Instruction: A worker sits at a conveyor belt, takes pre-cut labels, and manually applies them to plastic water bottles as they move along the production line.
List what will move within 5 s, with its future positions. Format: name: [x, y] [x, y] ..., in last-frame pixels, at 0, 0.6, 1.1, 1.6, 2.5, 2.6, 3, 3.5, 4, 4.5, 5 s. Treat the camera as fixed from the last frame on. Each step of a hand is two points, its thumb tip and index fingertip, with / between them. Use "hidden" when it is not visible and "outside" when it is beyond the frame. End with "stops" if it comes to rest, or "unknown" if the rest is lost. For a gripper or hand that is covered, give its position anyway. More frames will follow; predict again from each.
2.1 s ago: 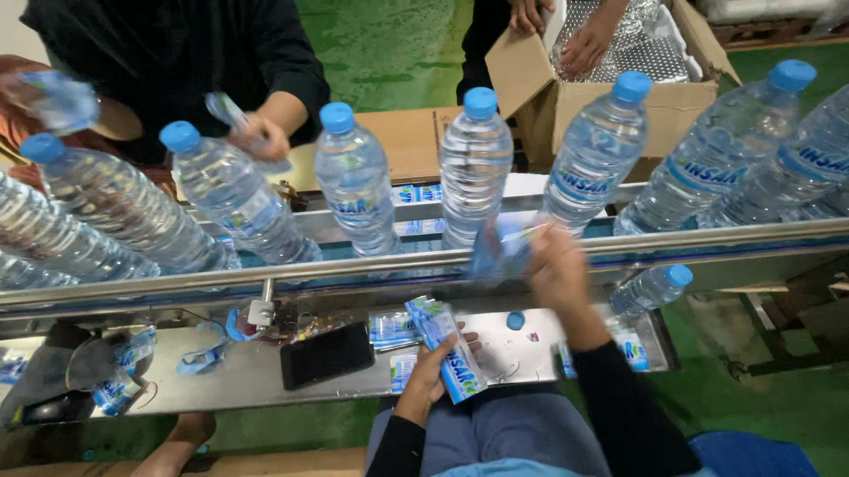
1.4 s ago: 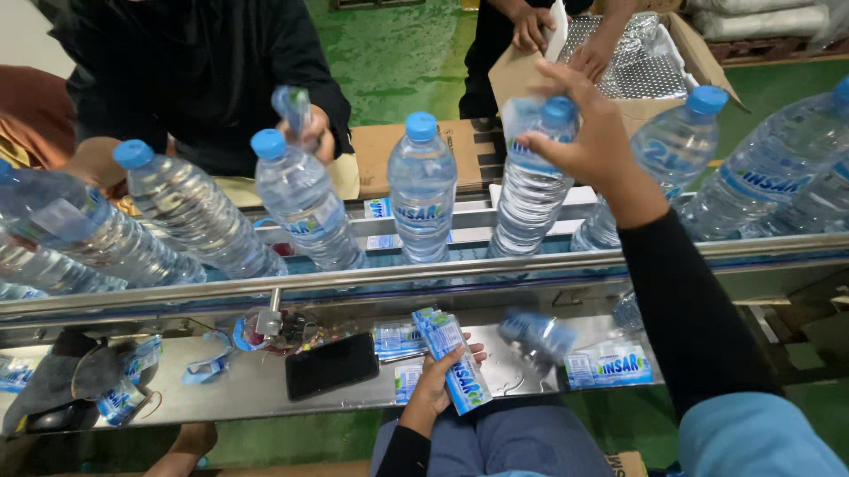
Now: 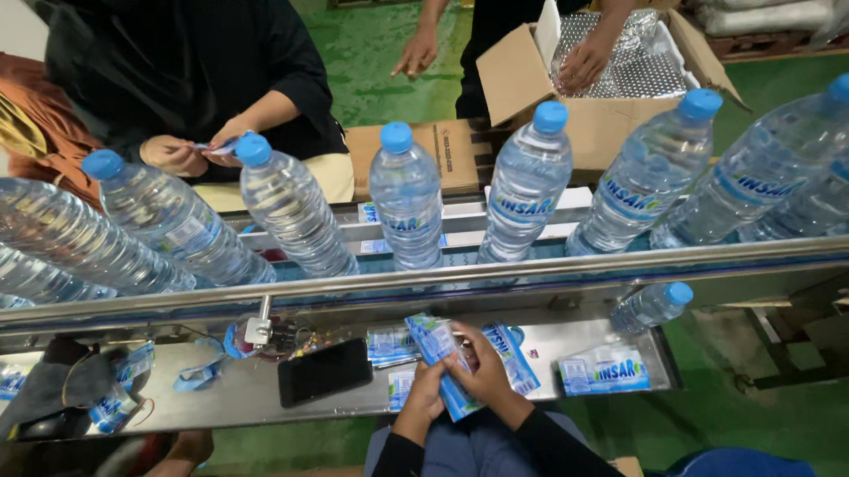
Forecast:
blue INSAR sleeve label: hidden hidden hidden [459, 348] [488, 132] [498, 155] [539, 191] [573, 205] [732, 198] stops
left hand: [460, 359]/[461, 352] [460, 356]/[464, 346] [460, 357]/[462, 346] [455, 350]/[454, 346] [440, 347]/[462, 343] [441, 347]/[463, 343] [440, 347]/[460, 343] [441, 349]/[461, 345] [453, 355]/[461, 346] [462, 364]/[458, 359] [463, 361]/[460, 354]
right hand: [444, 367]/[454, 328] [447, 358]/[449, 346] [446, 363]/[447, 344] [476, 338]/[478, 336] [479, 137]/[494, 104] [488, 154]/[508, 92] [522, 173]/[605, 98] [548, 188]/[665, 136] [534, 301]/[568, 282] [456, 342]/[459, 334] [453, 353]/[454, 336]

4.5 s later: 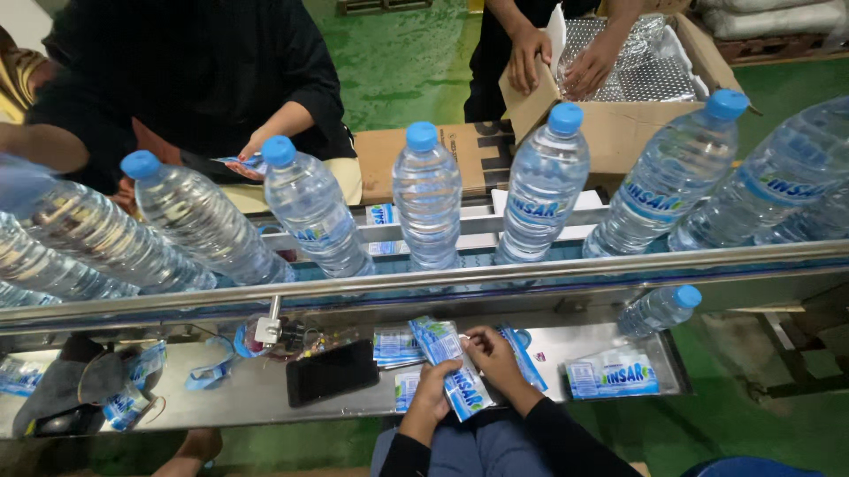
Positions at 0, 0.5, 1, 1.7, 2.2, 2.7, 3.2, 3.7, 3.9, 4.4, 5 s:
blue INSAR sleeve label: hidden hidden [457, 356] [601, 121] [614, 158] [638, 194] [694, 195] stops
blue INSAR sleeve label: hidden hidden hidden hidden hidden hidden hidden [465, 345] [495, 310] [566, 111] [583, 195]
right hand: [460, 343]/[462, 335] [456, 354]/[457, 337] [465, 351]/[466, 347] [615, 164]/[633, 130] [601, 174]/[653, 66] [620, 194]/[759, 114] [538, 310]/[553, 278] [486, 338]/[486, 337] [506, 312]/[506, 306] [564, 120]/[576, 88] [579, 207]/[672, 124]

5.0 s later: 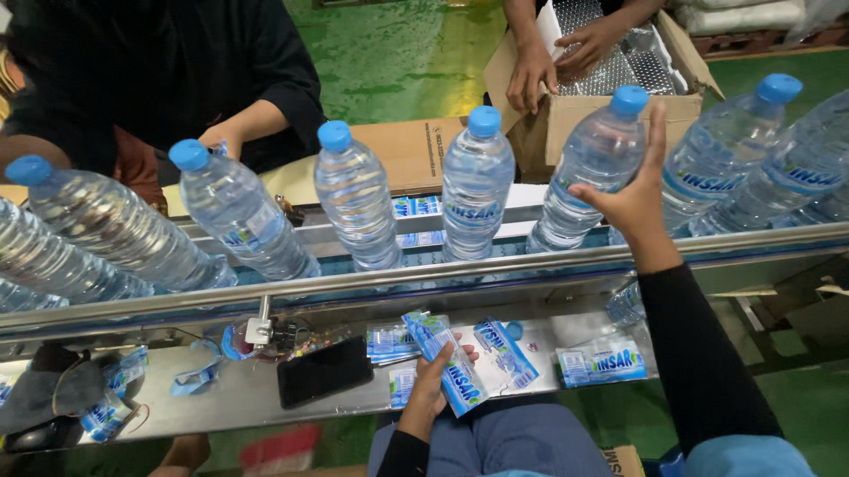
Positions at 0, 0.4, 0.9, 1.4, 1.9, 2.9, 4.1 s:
blue INSAR sleeve label: [586, 183] [642, 189] [642, 189] [642, 189] [642, 189] [642, 189] hidden
blue INSAR sleeve label: hidden hidden hidden [463, 339] [559, 127] [623, 109] [680, 182]
left hand: [455, 350]/[462, 344] [463, 358]/[461, 344] [462, 357]/[465, 346] [451, 345]/[442, 351] [447, 345]/[458, 344] stops
right hand: [574, 196]/[664, 113] [572, 271]/[631, 253] [448, 366]/[445, 335] [481, 321]/[483, 323] [556, 148]/[564, 142] [627, 100]/[621, 86] [647, 182]/[785, 133]

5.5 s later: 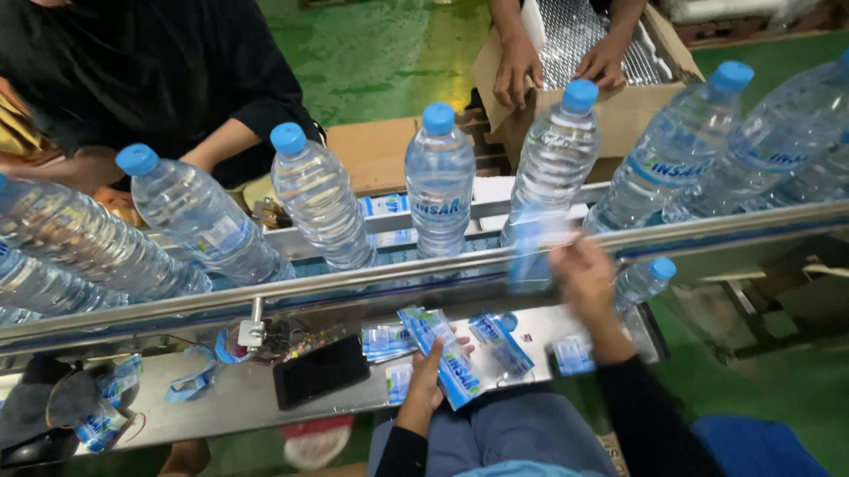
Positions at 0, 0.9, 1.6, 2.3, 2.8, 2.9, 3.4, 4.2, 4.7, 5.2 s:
blue INSAR sleeve label: [537, 249] [635, 156] [680, 167] [745, 168] [745, 168] [745, 168] [745, 168] hidden hidden hidden
blue INSAR sleeve label: hidden hidden hidden hidden [489, 314] [508, 283] [636, 78] [681, 146] [713, 164] [713, 164]
right hand: [553, 261]/[558, 261] [616, 148]/[694, 65] [648, 161]/[785, 103] [449, 360]/[455, 326] [495, 308]/[490, 305] [530, 282]/[511, 279] [615, 96]/[633, 65] [657, 148]/[765, 71] [654, 266]/[682, 243] [460, 344]/[458, 344]

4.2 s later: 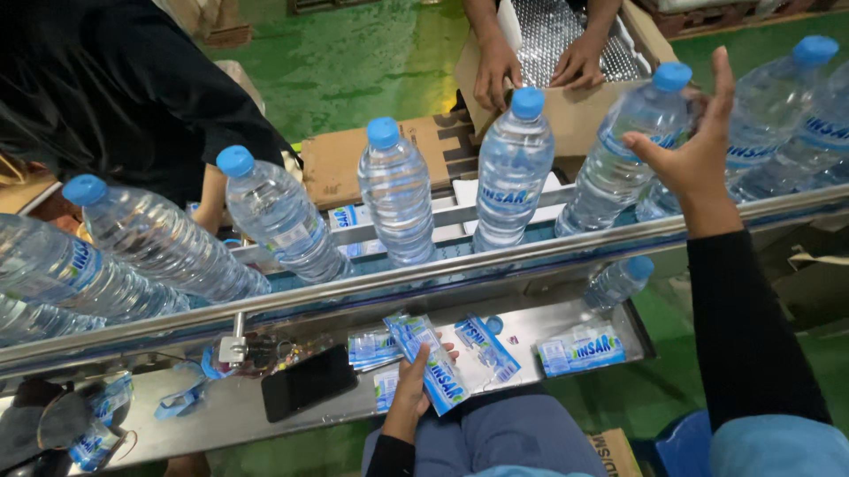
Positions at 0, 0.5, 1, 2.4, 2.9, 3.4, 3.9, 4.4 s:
blue INSAR sleeve label: [637, 143] [664, 162] [664, 162] [664, 162] [664, 162] hidden hidden hidden
blue INSAR sleeve label: hidden hidden [430, 346] [576, 115] [608, 177] [650, 189] stops
blue INSAR sleeve label: hidden hidden hidden hidden hidden hidden [442, 355] [547, 196]
left hand: [430, 351]/[441, 343] [444, 357]/[447, 353] [445, 349]/[441, 346] [436, 352]/[448, 347] [439, 352]/[444, 347] [450, 357]/[450, 353] [446, 352]/[440, 346] [440, 352]/[448, 346]
right hand: [625, 143]/[723, 62] [627, 262]/[653, 238] [446, 346]/[445, 345] [601, 118]/[630, 50] [612, 184]/[707, 101] [459, 356]/[470, 316] [454, 340]/[456, 336] [591, 206]/[596, 195]

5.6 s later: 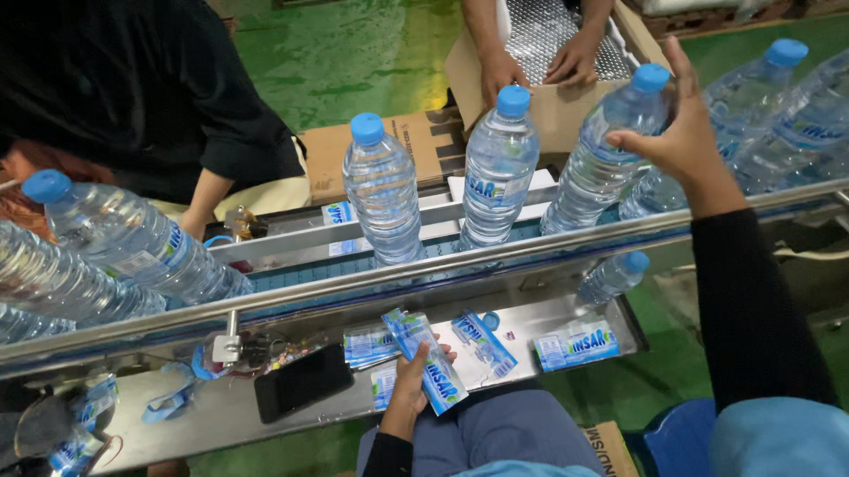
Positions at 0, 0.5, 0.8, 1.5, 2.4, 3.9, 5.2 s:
blue INSAR sleeve label: [610, 135] [649, 155] [694, 156] [694, 156] [694, 156] hidden hidden
blue INSAR sleeve label: hidden hidden hidden [435, 332] [587, 109] [669, 160] [669, 160]
right hand: [612, 141]/[671, 47] [633, 161]/[731, 83] [656, 191]/[766, 146] [451, 323]/[450, 324] [578, 107]/[606, 52] [548, 279]/[606, 243] [492, 156]/[492, 154]

